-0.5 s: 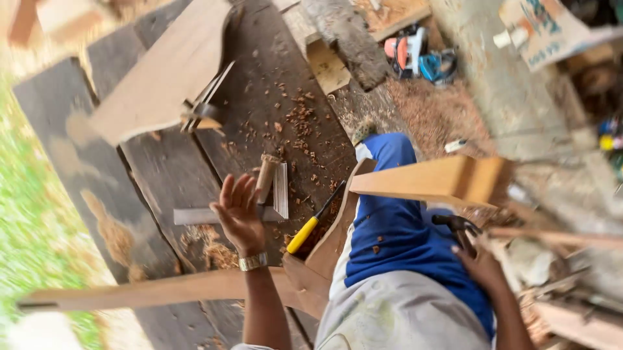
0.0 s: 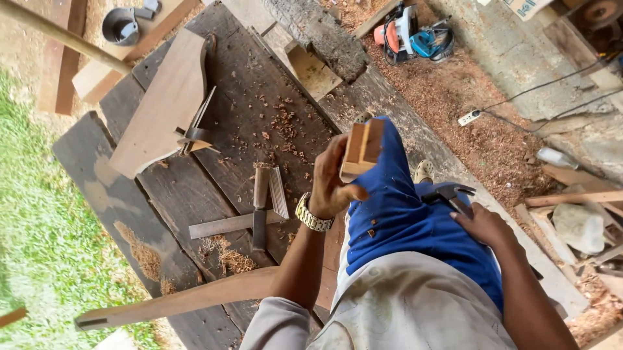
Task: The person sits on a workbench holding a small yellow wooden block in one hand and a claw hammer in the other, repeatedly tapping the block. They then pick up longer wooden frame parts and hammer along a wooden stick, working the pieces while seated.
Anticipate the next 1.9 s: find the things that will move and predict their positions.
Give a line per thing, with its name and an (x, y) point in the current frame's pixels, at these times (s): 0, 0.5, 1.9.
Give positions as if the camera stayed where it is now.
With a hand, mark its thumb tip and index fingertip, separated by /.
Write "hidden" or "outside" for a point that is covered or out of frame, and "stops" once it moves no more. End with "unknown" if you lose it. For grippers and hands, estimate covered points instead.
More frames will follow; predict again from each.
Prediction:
straight wooden stick with tenon end: (360, 156) (323, 116) (345, 71)
left hand: (365, 202)/(362, 135) (358, 144)/(351, 131) (361, 91)/(352, 79)

